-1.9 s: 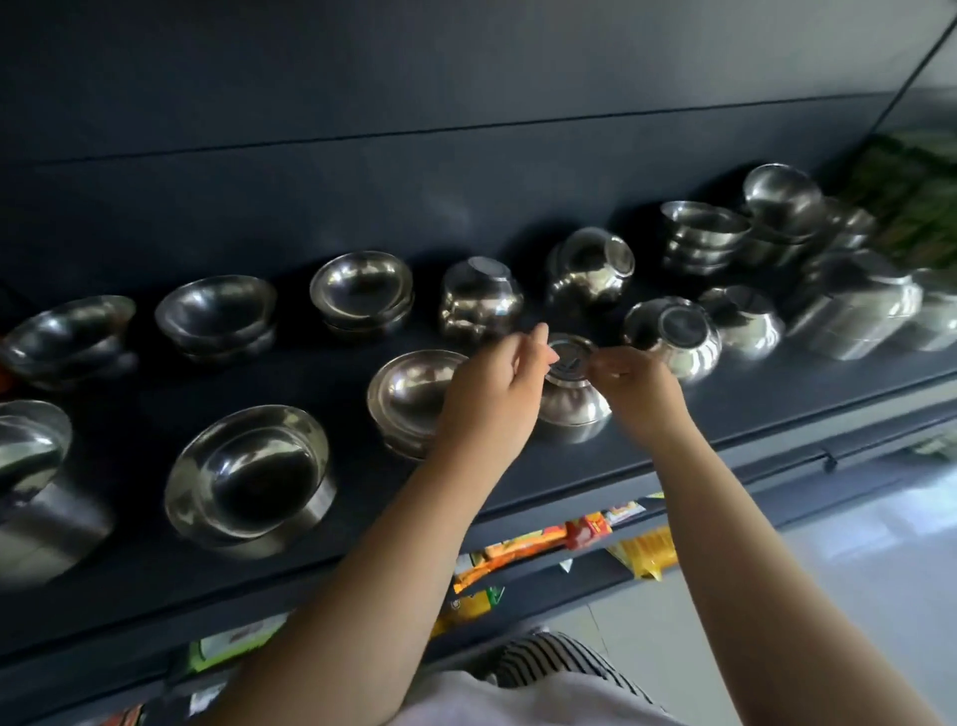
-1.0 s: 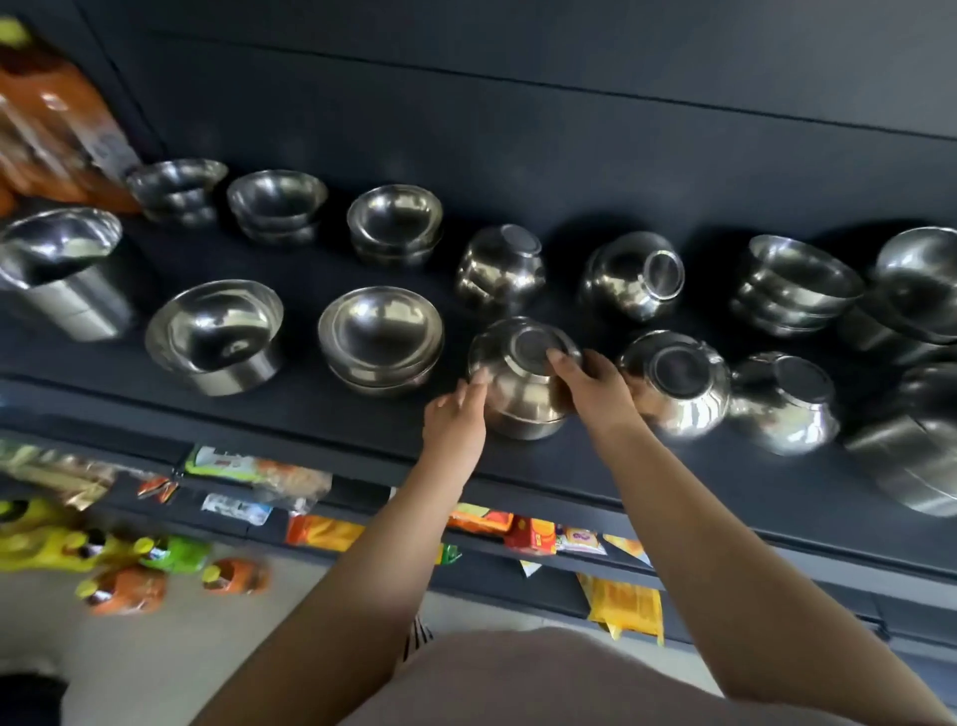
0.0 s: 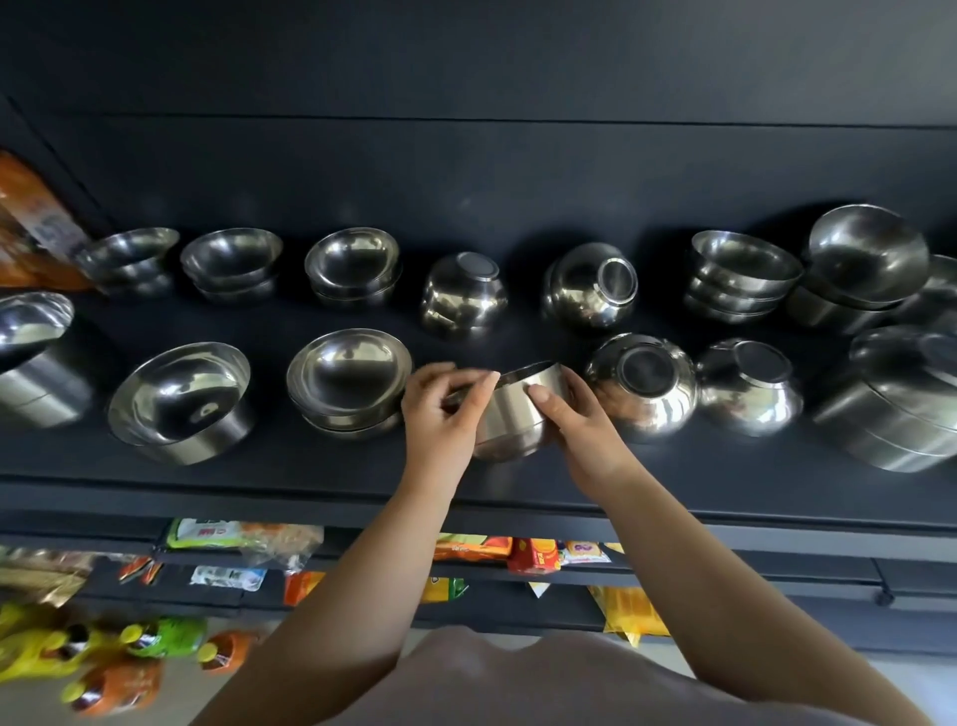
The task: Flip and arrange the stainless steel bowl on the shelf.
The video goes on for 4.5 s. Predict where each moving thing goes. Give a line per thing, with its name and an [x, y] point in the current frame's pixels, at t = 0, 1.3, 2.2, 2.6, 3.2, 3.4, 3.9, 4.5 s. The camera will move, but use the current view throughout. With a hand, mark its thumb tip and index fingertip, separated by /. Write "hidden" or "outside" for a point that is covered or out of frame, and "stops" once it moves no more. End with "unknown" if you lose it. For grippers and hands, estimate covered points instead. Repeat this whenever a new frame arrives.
short stack of small steel bowls: [464, 293] [464, 293] [462, 291] [465, 290] [479, 245] [485, 245] [483, 259] [484, 248]
left hand: [492, 373]/[489, 373] [440, 346]/[442, 318] [433, 273]/[436, 290] [429, 270]/[434, 288] [430, 223]/[446, 238] [437, 215]/[442, 216] [461, 220]/[462, 223] [499, 261]/[483, 259]
right hand: [526, 391]/[543, 362] [521, 320]/[538, 307] [476, 260]/[495, 292] [465, 261]/[487, 285] [494, 232]/[490, 253] [508, 228]/[492, 252] [517, 242]/[490, 270] [510, 215]/[492, 245]

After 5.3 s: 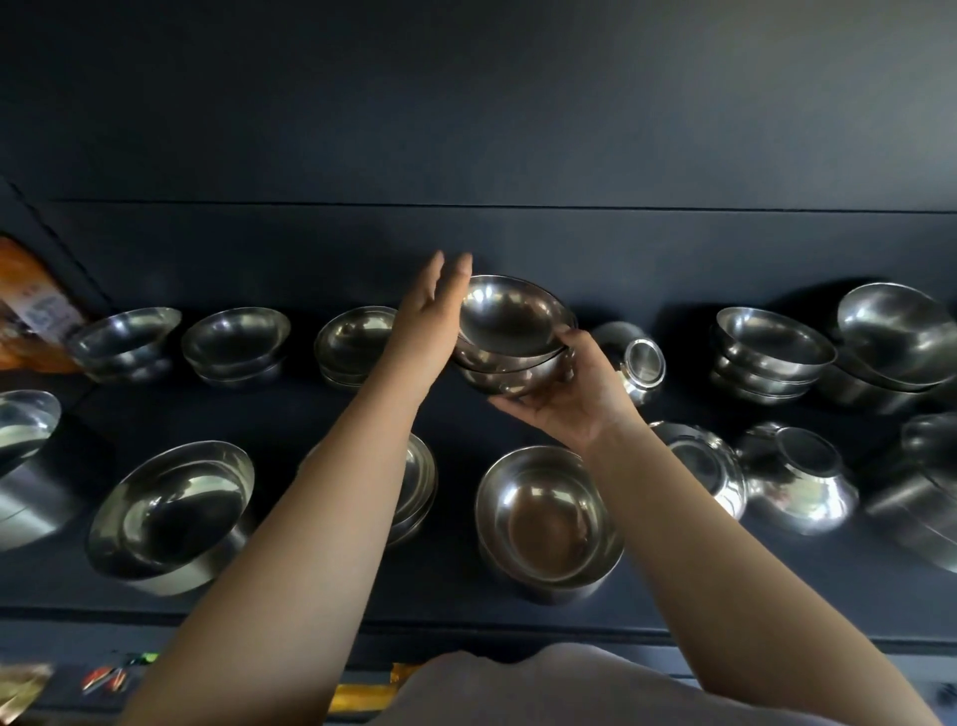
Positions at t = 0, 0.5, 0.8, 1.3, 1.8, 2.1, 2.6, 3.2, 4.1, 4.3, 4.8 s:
short stack of small steel bowls: [511, 332] [498, 361] [503, 376] [517, 380] [502, 358] [492, 350] stops
stack of medium steel bowls: [703, 467] [703, 467] [703, 467] [703, 467] [703, 467] [703, 467] [703, 467] [703, 467] [703, 467] [701, 486] [671, 483]
left hand: [468, 258]/[450, 247] [464, 322]/[472, 333] [472, 337]/[467, 351] [487, 347]/[465, 361] [504, 350]/[473, 357] [491, 343]/[452, 335] [489, 341]/[452, 336] [468, 330]/[437, 335] [725, 432]/[735, 464] [727, 476]/[712, 479] [668, 452]/[620, 473]
right hand: [542, 331]/[521, 338] [530, 351]/[526, 354] [525, 352]/[527, 364] [558, 350]/[559, 376] [536, 361]/[540, 350] [526, 353]/[527, 342] [527, 355]/[532, 338] [544, 364]/[545, 359] [685, 474]/[711, 428] [697, 477]/[721, 448] [683, 459]/[685, 473]

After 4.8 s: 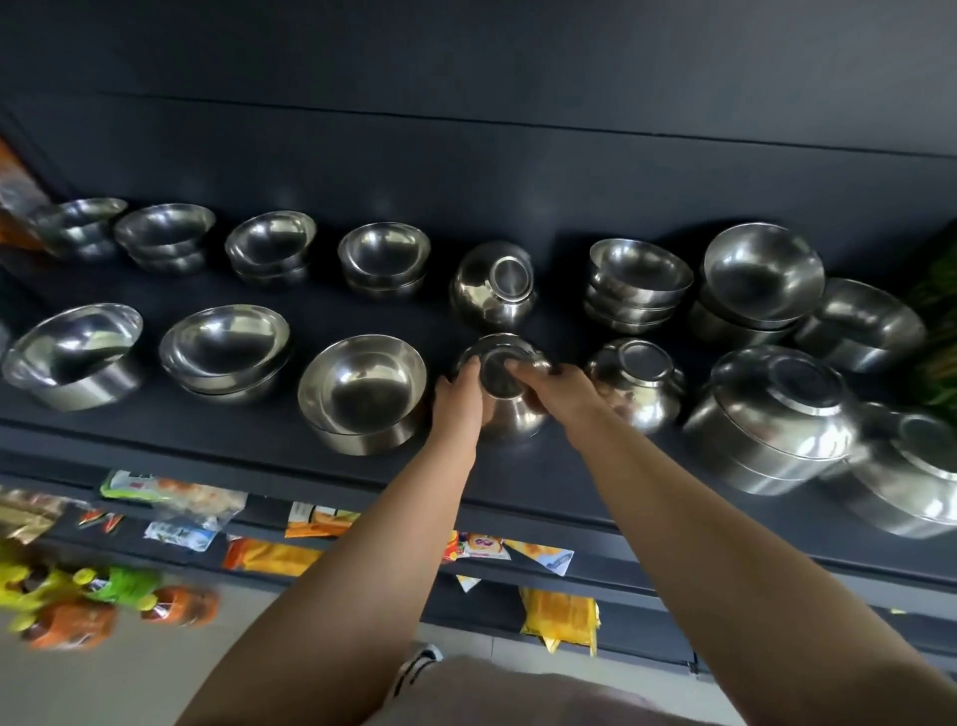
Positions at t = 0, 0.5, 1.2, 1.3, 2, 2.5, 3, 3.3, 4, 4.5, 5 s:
stack of medium steel bowls: [504, 386] [534, 410] [530, 393] [521, 390] [529, 396] [524, 397] [529, 400] [529, 404] [528, 394] [520, 389] [520, 389]
left hand: [481, 348]/[461, 373] [493, 367]/[511, 397] [524, 350]/[530, 363] [541, 353]/[531, 376] [560, 429]/[530, 416] [521, 390]/[463, 353] [497, 363]/[467, 354] [499, 366]/[466, 362] [509, 361]/[473, 344] [457, 243]/[459, 260] [462, 254]/[464, 271]
right hand: [503, 360]/[526, 382] [543, 366]/[556, 383] [579, 370]/[559, 391] [578, 366]/[555, 387] [566, 387]/[567, 368] [565, 393]/[570, 379] [587, 369]/[570, 381] [600, 365]/[574, 400] [593, 357]/[578, 408] [529, 266]/[535, 292] [495, 259]/[526, 260]

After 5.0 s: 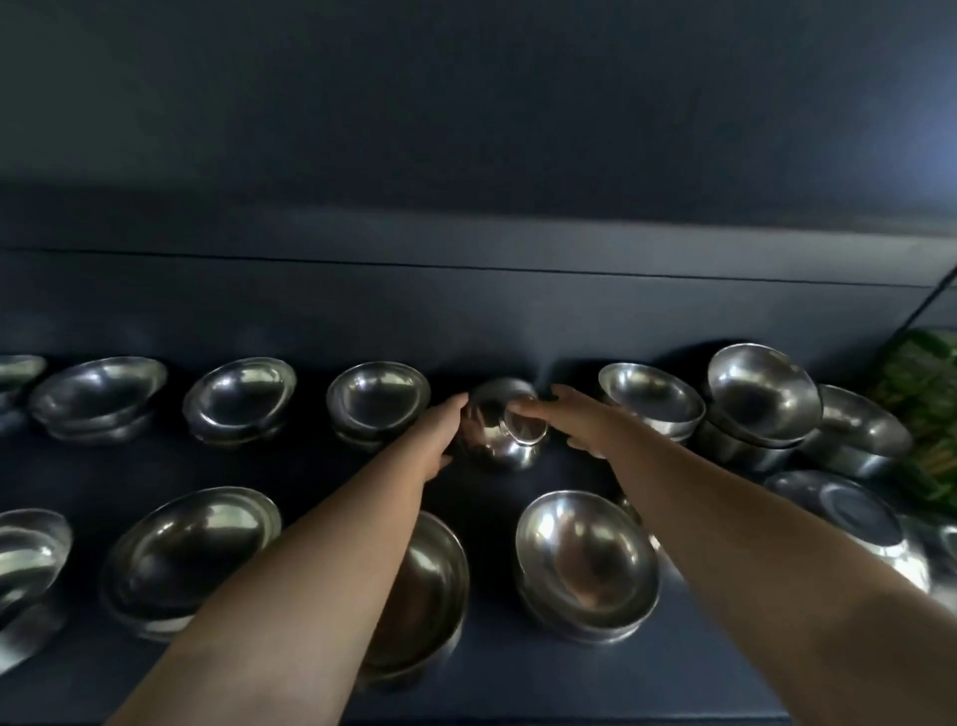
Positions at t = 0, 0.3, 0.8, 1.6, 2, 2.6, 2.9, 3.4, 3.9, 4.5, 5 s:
stack of three steel bowls: [504, 422] [506, 421] [511, 437] [500, 384] [495, 389] [489, 403] [499, 396] [521, 407] [514, 385] [528, 367] [519, 377]
left hand: [468, 394]/[465, 407] [472, 394]/[471, 415] [465, 407]/[468, 429] [434, 325]/[467, 354] [488, 359]/[492, 356] [507, 382]/[494, 371] [524, 396]/[512, 386] [548, 442]/[523, 417] [595, 356]/[568, 366] [453, 300]/[435, 317] [480, 337]/[479, 352]
right hand: [513, 402]/[535, 394] [505, 409]/[522, 420] [522, 405]/[535, 433] [552, 350]/[505, 369] [555, 354]/[506, 372] [541, 353]/[529, 408] [545, 354]/[528, 364] [538, 354]/[507, 388] [573, 355]/[504, 368] [582, 362]/[530, 366] [568, 340]/[528, 359]

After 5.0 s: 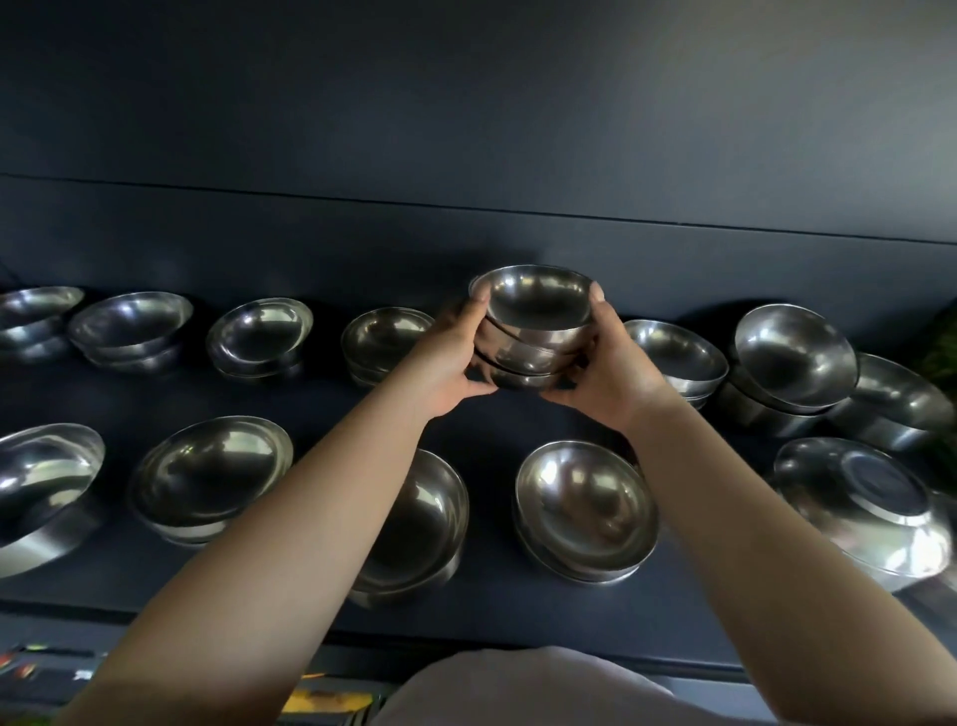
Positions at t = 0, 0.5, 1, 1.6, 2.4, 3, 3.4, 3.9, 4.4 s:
stack of three steel bowls: [531, 325] [532, 372] [535, 375] [539, 375] [539, 383] [538, 383] [537, 379] [544, 375] [540, 382]
left hand: [490, 279]/[491, 297] [496, 342]/[496, 358] [491, 333]/[489, 347] [491, 326]/[497, 362] [501, 326]/[520, 370] [495, 329]/[514, 370] [489, 331]/[509, 373] [495, 333]/[507, 357] [491, 341]/[465, 357]
right hand: [583, 286]/[541, 307] [563, 347]/[549, 366] [585, 337]/[578, 369] [583, 327]/[581, 360] [591, 340]/[584, 367] [583, 339]/[578, 369] [583, 340]/[573, 377] [605, 344]/[627, 348] [590, 324]/[591, 356]

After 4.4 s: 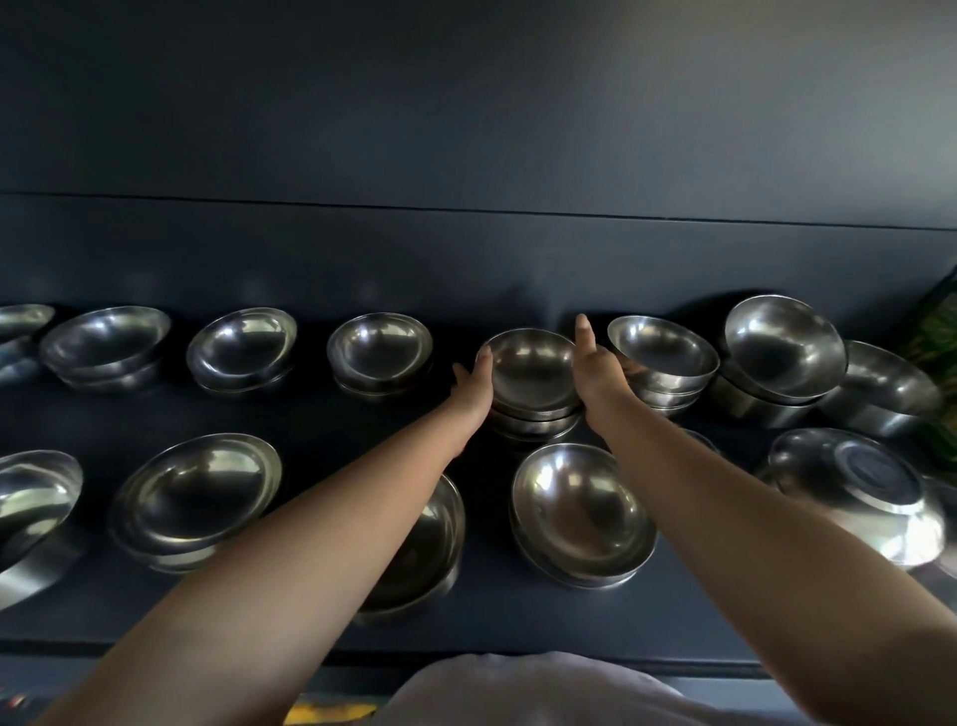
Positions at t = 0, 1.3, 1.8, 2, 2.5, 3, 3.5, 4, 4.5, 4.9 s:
stack of three steel bowls: [532, 383] [514, 359] [507, 348] [506, 349] stops
small stainless steel bowl: [691, 458] [691, 458] [691, 458] [691, 458] [691, 458] [691, 458] [691, 458] [691, 490] [707, 549] [735, 576]
left hand: [481, 344]/[456, 361] [480, 327]/[485, 365] [481, 327]/[477, 358] [477, 325]/[474, 358] [469, 324]/[463, 353] [563, 368]/[586, 404] [732, 502]/[745, 522] [701, 503]/[647, 491] [685, 532]/[648, 528] [686, 553]/[710, 563]
right hand: [580, 324]/[583, 355] [556, 325]/[547, 355] [549, 336]/[545, 341] [549, 335]/[544, 339] [554, 327]/[547, 339] [662, 408]/[647, 431] [708, 487]/[706, 459] [689, 502]/[696, 457] [731, 557]/[738, 503] [798, 590]/[760, 547]

